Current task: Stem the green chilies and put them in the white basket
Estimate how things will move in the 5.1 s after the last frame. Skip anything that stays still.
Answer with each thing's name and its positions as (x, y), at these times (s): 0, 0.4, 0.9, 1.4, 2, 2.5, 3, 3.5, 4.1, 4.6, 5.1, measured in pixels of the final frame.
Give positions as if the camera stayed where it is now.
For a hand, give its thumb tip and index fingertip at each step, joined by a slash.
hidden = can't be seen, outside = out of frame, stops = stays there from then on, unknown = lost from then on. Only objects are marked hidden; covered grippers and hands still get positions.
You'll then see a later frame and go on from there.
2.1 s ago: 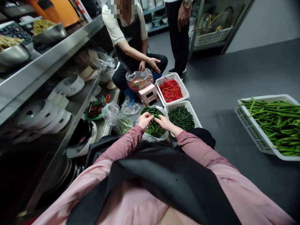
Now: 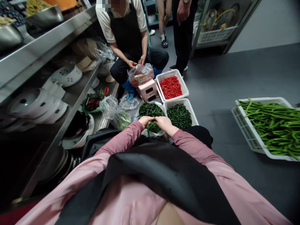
bunch of green chilies: (156, 121) (156, 121) (154, 121) (167, 108) (170, 108) (159, 115) (156, 117) (156, 120) (156, 118) (156, 120) (156, 116)
left hand: (156, 116)/(152, 120) (154, 120)/(152, 121) (149, 108)/(149, 112) (148, 121)/(148, 119) (156, 121)/(157, 120) (153, 113)/(152, 114) (155, 113)/(153, 114) (155, 115)/(154, 119) (152, 112)/(153, 115) (154, 115)/(153, 118) (153, 111)/(152, 115)
right hand: (155, 122)/(156, 120) (155, 123)/(157, 122) (150, 117)/(149, 120) (162, 109)/(162, 110) (164, 108)/(169, 109) (155, 115)/(157, 117) (154, 120)/(155, 121) (153, 124)/(154, 124) (153, 121)/(153, 121) (155, 123)/(156, 124) (153, 117)/(153, 118)

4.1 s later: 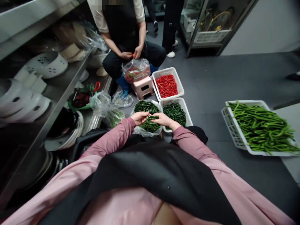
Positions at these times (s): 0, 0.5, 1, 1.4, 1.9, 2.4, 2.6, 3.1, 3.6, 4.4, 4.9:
bunch of green chilies: (153, 117) (153, 120) (154, 116) (154, 115) (164, 106) (162, 110) (154, 119) (167, 107) (157, 118) (165, 113) (166, 110)
left hand: (150, 112)/(150, 115) (152, 114)/(150, 118) (150, 110)/(149, 115) (149, 109)/(149, 113) (144, 119)/(144, 114) (149, 123)/(150, 121) (150, 120)/(150, 119) (156, 121)/(154, 122) (154, 123)/(149, 125) (150, 119)/(149, 115) (149, 112)/(149, 114)
right hand: (151, 121)/(150, 120) (152, 123)/(153, 124) (150, 117)/(151, 118) (150, 118)/(152, 117) (158, 105)/(161, 106) (157, 113)/(157, 113) (152, 122)/(153, 122) (162, 107)/(164, 109) (152, 118)/(154, 117) (160, 117)/(162, 115) (161, 112)/(162, 111)

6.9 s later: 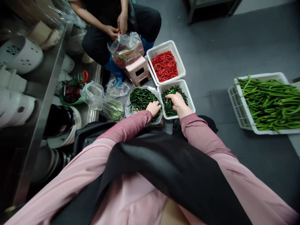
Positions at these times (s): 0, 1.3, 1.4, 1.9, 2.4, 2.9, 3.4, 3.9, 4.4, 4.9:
bunch of green chilies: (169, 102) (152, 103) (151, 104) (151, 103) (150, 107) (149, 113) (150, 108) (150, 110) (150, 111) hidden
left hand: (159, 108)/(159, 108) (149, 101)/(145, 102) (148, 100)/(144, 102) (147, 98)/(144, 102) (147, 102)/(143, 105) (146, 108)/(144, 110) (143, 103)/(143, 107) (145, 104)/(143, 109) (144, 107)/(144, 112) (152, 110)/(153, 110)
right hand: (166, 96)/(168, 93) (151, 109)/(149, 105) (149, 110)/(147, 106) (148, 109)/(148, 104) (150, 114)/(147, 108) (151, 118)/(148, 112) (151, 113)/(150, 108) (151, 116)/(150, 111) (151, 117)/(151, 112) (171, 91)/(183, 82)

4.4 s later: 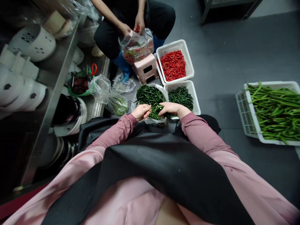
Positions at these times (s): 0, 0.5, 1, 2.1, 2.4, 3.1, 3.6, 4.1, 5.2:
bunch of green chilies: hidden hidden hidden (153, 102) (155, 101) (155, 102) (155, 102) (157, 103) (160, 101)
left hand: (152, 104)/(151, 110) (158, 108)/(158, 109) (164, 107)/(160, 105) (149, 108)/(149, 105) (148, 108)/(148, 103) (146, 105)/(147, 106) (152, 95)/(153, 101) (153, 92)/(154, 98) (156, 97)/(155, 100)
right hand: (158, 115)/(158, 111) (179, 92)/(192, 83) (173, 95)/(173, 96) (157, 101)/(158, 104) (154, 101)/(153, 100) unknown

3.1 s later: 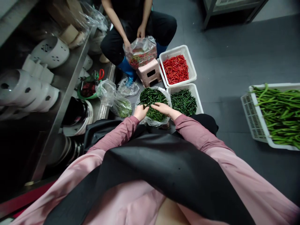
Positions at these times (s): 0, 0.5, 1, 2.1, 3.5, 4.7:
bunch of green chilies: (158, 104) (158, 104) (160, 105) (162, 103) (167, 99) (165, 99)
left hand: (149, 107)/(150, 108) (154, 97)/(156, 103) (156, 94)/(157, 100) (159, 99)/(157, 102) (159, 112)/(161, 111) (160, 109)/(160, 109)

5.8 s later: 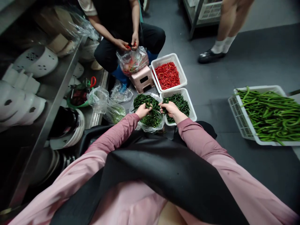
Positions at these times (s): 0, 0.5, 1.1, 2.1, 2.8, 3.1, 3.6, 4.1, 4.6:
bunch of green chilies: (164, 108) (155, 110) (159, 103) (155, 110) (154, 109) (156, 108) (154, 112) stops
left hand: (152, 108)/(152, 107) (148, 106)/(149, 107) (141, 100)/(142, 101) (147, 100)/(144, 103) (149, 103)/(147, 103) (148, 103)/(146, 105) (153, 106)/(151, 108) (149, 105)/(149, 106) (155, 114)/(153, 113)
right hand: (159, 106)/(160, 104) (150, 113)/(153, 112) (154, 106)/(155, 107) (150, 113)/(151, 113) (149, 111)/(152, 112) (151, 107)/(154, 110) (149, 111)/(150, 110) (151, 111)/(151, 113) (153, 115)/(156, 115)

